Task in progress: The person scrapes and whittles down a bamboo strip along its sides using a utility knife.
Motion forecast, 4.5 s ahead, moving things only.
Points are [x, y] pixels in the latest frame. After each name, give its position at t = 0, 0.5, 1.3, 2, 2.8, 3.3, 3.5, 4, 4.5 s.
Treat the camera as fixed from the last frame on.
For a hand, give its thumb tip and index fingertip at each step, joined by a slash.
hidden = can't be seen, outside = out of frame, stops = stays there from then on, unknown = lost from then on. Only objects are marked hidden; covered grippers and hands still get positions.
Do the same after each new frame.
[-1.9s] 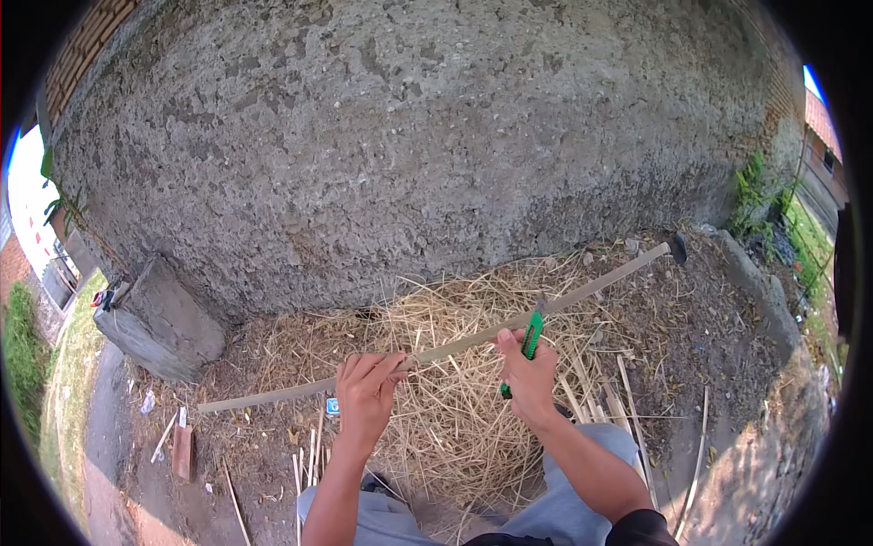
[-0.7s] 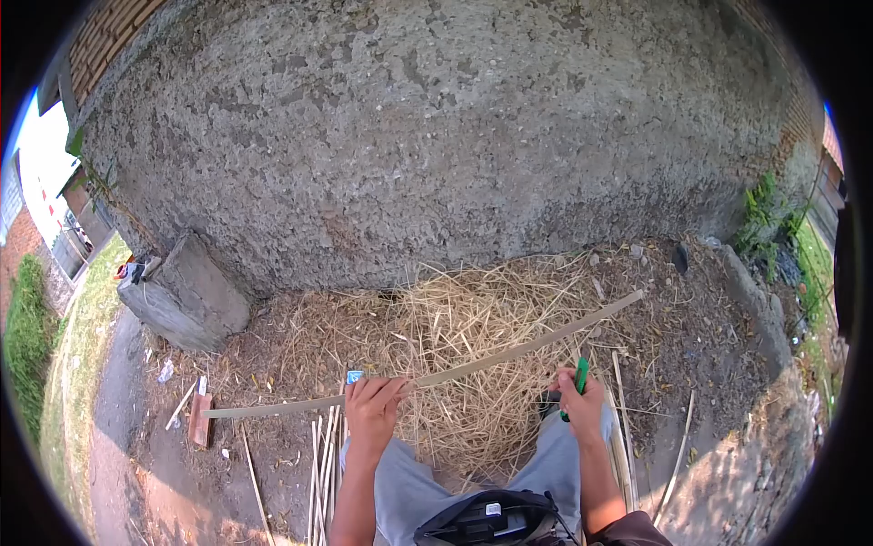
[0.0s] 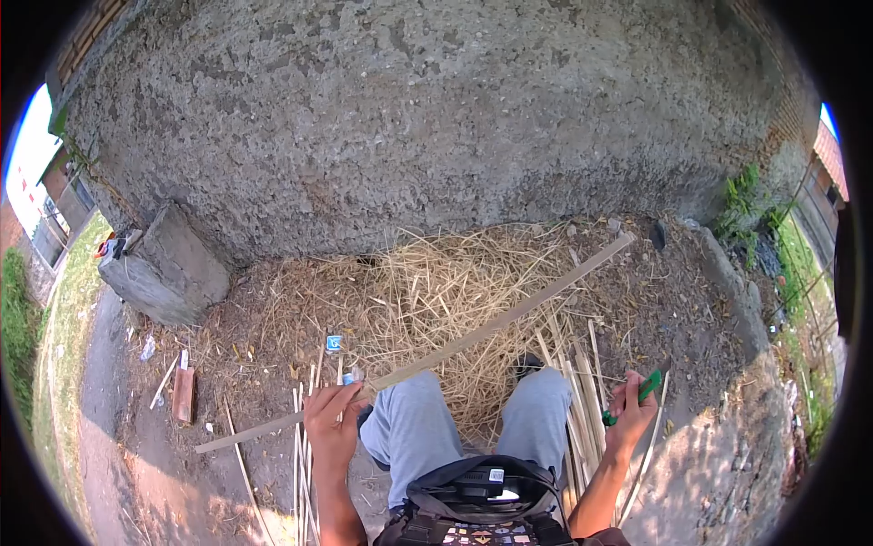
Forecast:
long bamboo strip: [416, 367] [410, 393] [408, 336] [421, 339] [437, 336] [437, 338] [443, 338] [439, 348] [440, 372]
green utility knife: [638, 394] [609, 371] [555, 316] [567, 335] [556, 336] [555, 337] [556, 331] [544, 324] [470, 373]
left hand: [365, 403]/[358, 386] [381, 420]/[373, 407] [368, 352]/[368, 340] [391, 354]/[383, 326] [430, 344]/[420, 323] [424, 343]/[423, 331] [422, 344]/[421, 333] [424, 362]/[422, 350] [434, 380]/[435, 392]
right hand: [637, 377]/[629, 374] [602, 357]/[596, 357] [551, 299]/[545, 308] [565, 314]/[560, 311] [555, 314]/[546, 314] [555, 314]/[548, 315] [552, 312]/[546, 314] [543, 305]/[531, 307] [467, 374]/[466, 362]

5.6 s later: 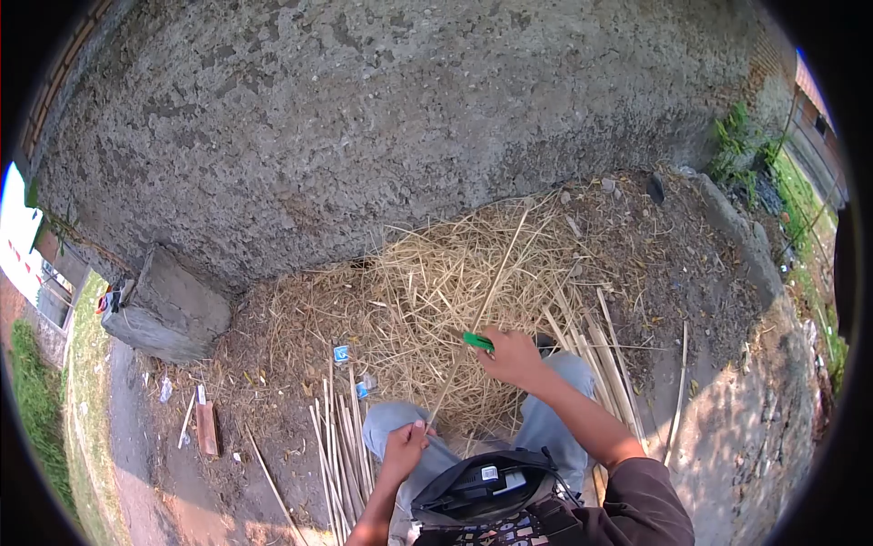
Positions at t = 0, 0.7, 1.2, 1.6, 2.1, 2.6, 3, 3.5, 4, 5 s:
long bamboo strip: [443, 393] [425, 390] [417, 391] [442, 421] [434, 402] [440, 413] [432, 423] [421, 389] [438, 391] [429, 396]
green utility knife: [488, 345] [463, 366] [456, 359] [537, 295] [461, 380] [485, 351] [545, 275] [472, 368] [457, 397] [529, 286]
left hand: [421, 423]/[433, 436] [417, 402]/[423, 420] [409, 401]/[419, 419] [428, 435]/[435, 453] [426, 421]/[435, 435] [426, 443]/[426, 455] [403, 462]/[399, 469] [401, 427]/[414, 437] [428, 403]/[436, 419] [393, 442]/[406, 460]
right hand: [480, 350]/[489, 341] [465, 361]/[468, 359] [459, 356]/[462, 353] [539, 299]/[541, 296] [457, 382]/[453, 363] [486, 356]/[483, 343] [543, 277]/[543, 269] [469, 369]/[464, 360] [458, 401]/[452, 389] [524, 284]/[524, 280]

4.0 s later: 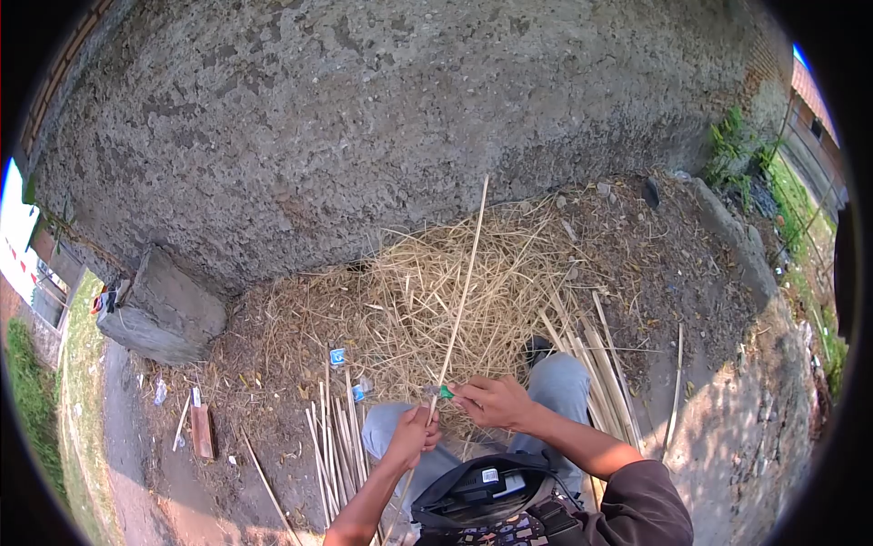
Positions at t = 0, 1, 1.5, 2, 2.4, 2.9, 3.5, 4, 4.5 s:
long bamboo strip: [438, 392] [429, 397] [416, 401] [411, 415] [414, 435] [407, 434] [401, 441] [403, 439] [402, 432]
green utility knife: [457, 397] [527, 287] [463, 377] [463, 350] [508, 284] [507, 289] [514, 276] [523, 282] [512, 292]
left hand: [428, 403]/[436, 419] [393, 443]/[406, 461] [403, 440]/[415, 447] [400, 457]/[401, 456] [389, 490]/[383, 477] [383, 488]/[380, 479] [381, 492]/[375, 482] stops
right hand: [458, 401]/[452, 389] [523, 286]/[522, 281] [459, 381]/[455, 368] [458, 359]/[462, 349] [505, 284]/[510, 282] [502, 289]/[507, 291] [510, 278]/[514, 273] [506, 270]/[500, 278] [486, 300]/[492, 281]

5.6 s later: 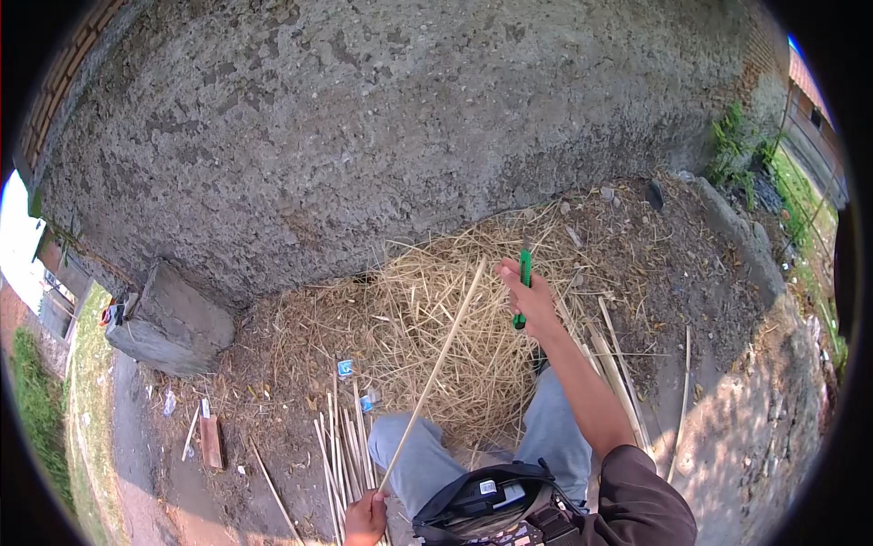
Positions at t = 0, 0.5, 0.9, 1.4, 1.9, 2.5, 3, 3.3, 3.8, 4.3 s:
long bamboo strip: [406, 434] [405, 437] [406, 431] [401, 417] [406, 407] [412, 426] [414, 431] [411, 427] [411, 432] [407, 420]
green utility knife: [524, 283] [514, 280] [523, 282] [544, 275] [473, 361] [471, 346] [479, 337] [476, 348] [469, 351] [458, 354]
left hand: [377, 496]/[378, 489] [366, 493]/[381, 499] [365, 489]/[366, 495] [362, 467]/[362, 476] [386, 454]/[395, 470] [391, 468]/[392, 479] [390, 470]/[391, 482] [385, 471]/[386, 483] [390, 474]/[392, 486] [386, 467]/[393, 482]
right hand: [506, 272]/[505, 265] [494, 280]/[488, 273] [501, 287]/[500, 286] [527, 272]/[527, 267] [470, 366]/[474, 351] [468, 350]/[470, 342] [474, 341]/[479, 337] [467, 359]/[471, 351] [466, 353]/[468, 344] [455, 356]/[460, 347]

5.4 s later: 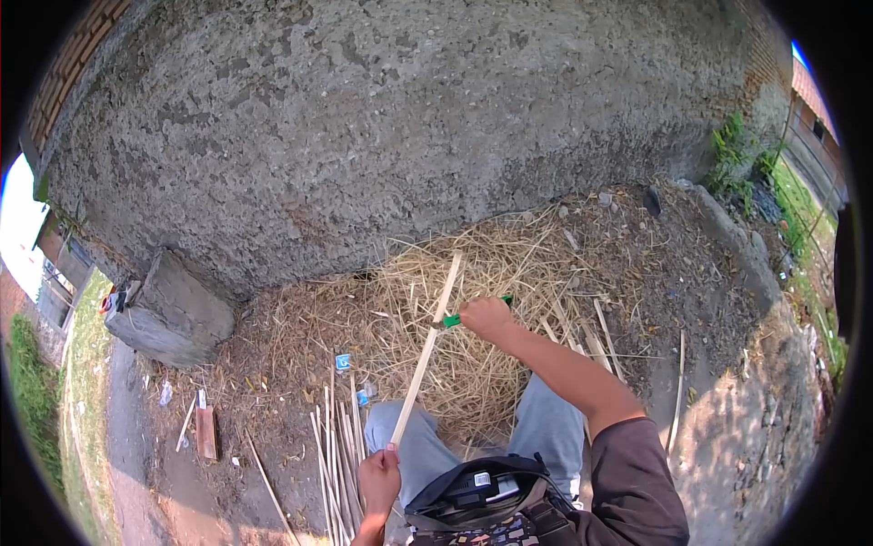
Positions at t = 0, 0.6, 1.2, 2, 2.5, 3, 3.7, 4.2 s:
long bamboo strip: [402, 420] [398, 437] [399, 403] [403, 414] [401, 415] [402, 407] [400, 406] [409, 409]
green utility knife: [468, 315] [527, 282] [462, 342] [465, 328] [471, 307] [465, 325] [452, 344] [470, 323]
right hand: [472, 320]/[473, 319] [523, 294]/[524, 288] [460, 346]/[458, 327] [450, 353]/[455, 339] [468, 313]/[474, 303] [461, 330]/[464, 316] [450, 350]/[455, 336] [466, 327]/[473, 316]

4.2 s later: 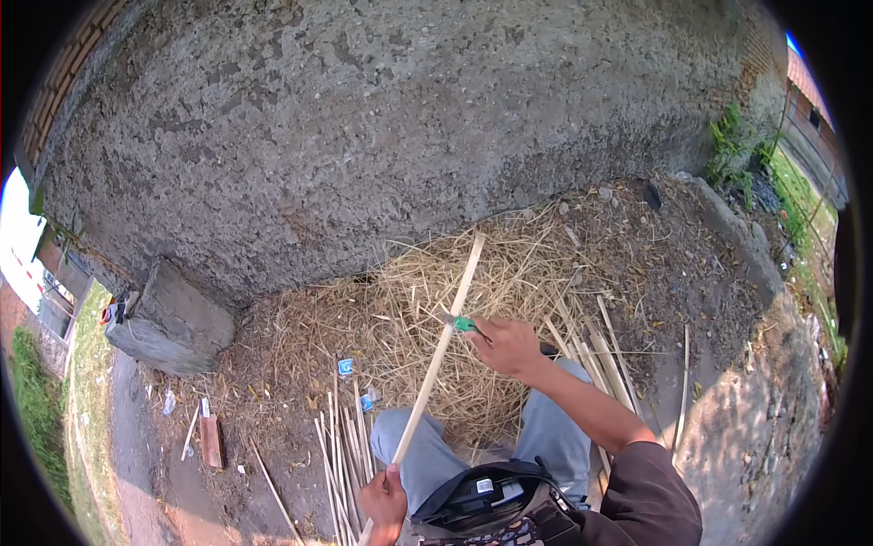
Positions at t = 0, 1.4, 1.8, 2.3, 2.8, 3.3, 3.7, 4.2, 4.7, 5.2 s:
long bamboo strip: [415, 418] [415, 403] [430, 388] [474, 370] [448, 397] [452, 404] [455, 394] [459, 404] [439, 419] [420, 428]
green utility knife: [475, 329] [448, 397] [480, 367] [502, 337] [487, 377] [477, 398] [475, 404] [511, 334] [514, 301] [529, 294]
left hand: [392, 464]/[391, 482] [396, 446]/[408, 468] [420, 398]/[433, 421] [430, 413]/[459, 431] [434, 418]/[447, 429] [439, 418]/[452, 428] [440, 427]/[442, 438] [434, 447]/[436, 457] [409, 475]/[407, 478] [398, 481]/[394, 476]
right hand: [471, 334]/[477, 322] [445, 406]/[445, 387] [451, 382]/[457, 360] [469, 347]/[474, 344] [484, 376]/[481, 373] [471, 403]/[471, 389] [468, 410]/[471, 393] [505, 338]/[511, 327] [509, 301]/[515, 295] [526, 293]/[518, 303]

